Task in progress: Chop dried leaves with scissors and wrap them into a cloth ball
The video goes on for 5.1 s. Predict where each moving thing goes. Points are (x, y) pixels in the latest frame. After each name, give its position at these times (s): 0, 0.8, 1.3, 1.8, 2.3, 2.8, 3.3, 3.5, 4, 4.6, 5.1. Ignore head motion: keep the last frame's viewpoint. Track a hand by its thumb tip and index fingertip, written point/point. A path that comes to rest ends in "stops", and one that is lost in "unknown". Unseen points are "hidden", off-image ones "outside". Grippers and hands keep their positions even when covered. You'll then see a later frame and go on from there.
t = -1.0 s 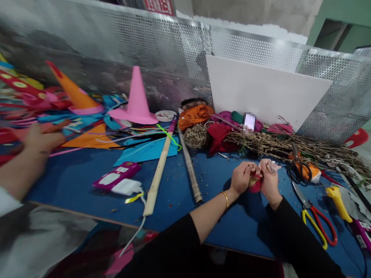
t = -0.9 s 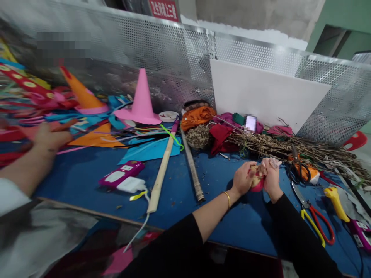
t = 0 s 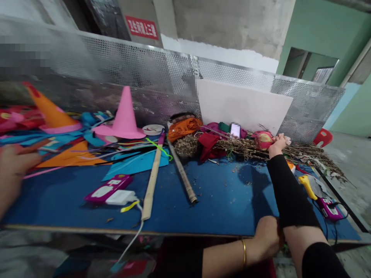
red and gold cloth ball: (264, 141) (251, 146) (247, 170) (241, 178) (245, 176) (242, 177) (244, 179) (242, 181) (244, 178) (245, 182) (248, 180)
right hand: (283, 130)/(282, 130) (247, 147)/(250, 146) (263, 151)/(259, 157) unknown

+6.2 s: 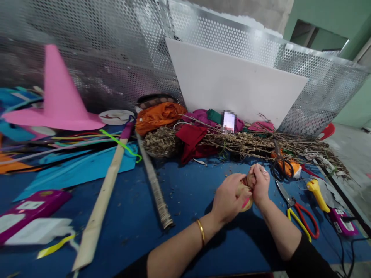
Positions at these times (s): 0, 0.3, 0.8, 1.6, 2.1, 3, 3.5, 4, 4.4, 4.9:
red and gold cloth ball: (245, 195) (238, 197) (245, 195) (239, 194) (241, 196) (244, 173) (222, 167) (225, 174) (233, 183) (235, 184)
left hand: (246, 184)/(247, 177) (234, 173)/(240, 183) (258, 213)/(245, 174) (241, 206)/(246, 183) (248, 203)/(247, 172) (239, 179)/(251, 189) (234, 179)/(234, 182) (231, 166)/(238, 172) (238, 192)/(241, 183) (237, 190)/(235, 186)
right hand: (256, 164)/(252, 174) (253, 168)/(248, 179) (258, 165)/(253, 176) (249, 170)/(248, 179) (254, 166)/(253, 178) (230, 198)/(229, 198) (216, 207)/(215, 211) (241, 200)/(255, 169) (228, 218)/(237, 162) (228, 212)/(234, 165)

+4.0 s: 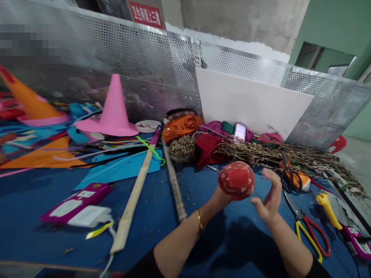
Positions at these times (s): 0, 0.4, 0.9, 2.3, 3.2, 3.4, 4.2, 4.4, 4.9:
red and gold cloth ball: (237, 180) (244, 188) (245, 190) (251, 203) (252, 203) (252, 201) (248, 196) (247, 195) (245, 192)
left hand: (241, 173)/(247, 179) (248, 199)/(250, 191) (246, 198)/(244, 194) (240, 193)/(240, 196) (240, 194)/(240, 196) (239, 194)/(240, 197) (241, 194)/(240, 200) (240, 195)/(239, 200) (239, 195)/(237, 196)
right hand: (252, 203)/(265, 175) (239, 220)/(248, 168) (240, 214)/(246, 171) (247, 183)/(246, 185) (250, 182)/(247, 190) (248, 177)/(246, 185) (235, 191)/(238, 186) (238, 187)/(240, 188) (244, 182)/(241, 176)

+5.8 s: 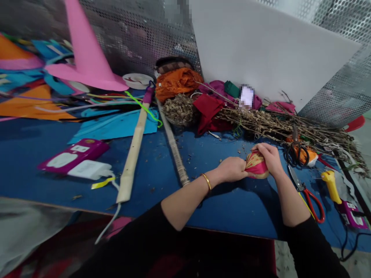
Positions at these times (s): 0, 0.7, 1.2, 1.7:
red and gold cloth ball: (257, 164) (253, 154) (249, 156) hidden
left hand: (249, 173)/(240, 175) (255, 159)/(246, 173) (256, 166)/(246, 173) (243, 165)/(243, 172)
right hand: (259, 145)/(254, 149) (258, 145)/(254, 141) (250, 148)/(250, 150) (236, 172)/(232, 153)

